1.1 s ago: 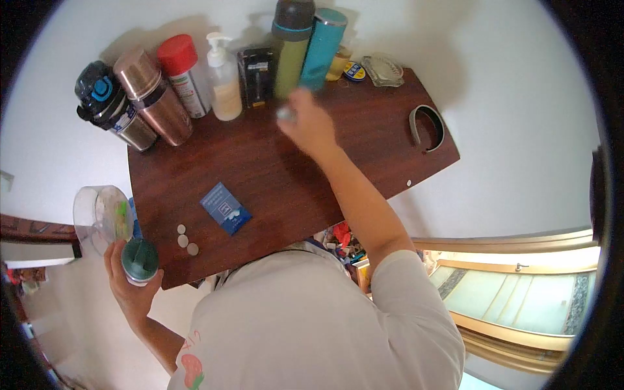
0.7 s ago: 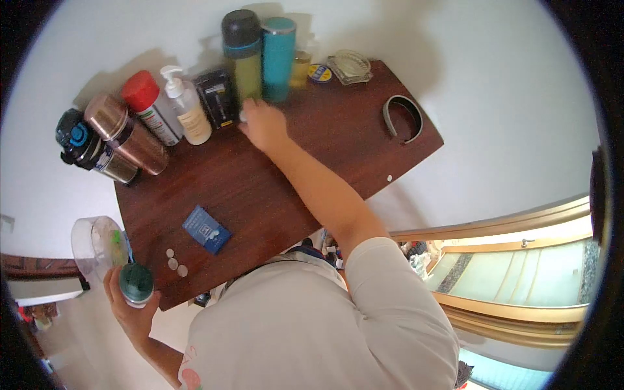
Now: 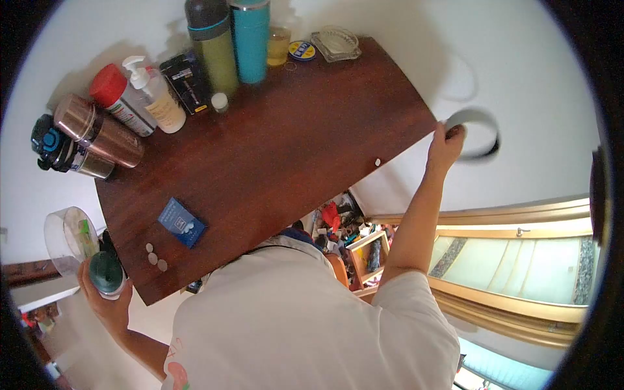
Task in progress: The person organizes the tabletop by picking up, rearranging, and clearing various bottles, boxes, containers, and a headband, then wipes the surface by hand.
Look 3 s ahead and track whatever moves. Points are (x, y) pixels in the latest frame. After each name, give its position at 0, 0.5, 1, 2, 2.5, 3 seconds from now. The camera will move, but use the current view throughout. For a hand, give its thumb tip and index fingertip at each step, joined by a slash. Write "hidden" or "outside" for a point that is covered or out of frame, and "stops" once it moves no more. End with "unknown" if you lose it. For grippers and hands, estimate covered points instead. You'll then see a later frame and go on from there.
gray and black headband: (473, 135) (432, 210) (380, 206) (106, 227) (115, 234) (117, 234)
bottle with dark green cap: (106, 273) (106, 263) (113, 265) (118, 324) (110, 316) (102, 303)
clear round plastic container: (71, 240) (75, 229) (80, 233) (83, 318) (79, 302) (70, 282)
left hand: (122, 280)/(88, 260) (120, 273)/(88, 249) (129, 274)/(95, 251) (131, 333)/(102, 323) (121, 322)/(96, 311) (114, 310)/(86, 294)
right hand: (441, 118)/(443, 122) (409, 194)/(414, 195) (391, 197)/(392, 201) (133, 242)/(126, 241) (137, 254)/(131, 251) (213, 169)/(215, 130)

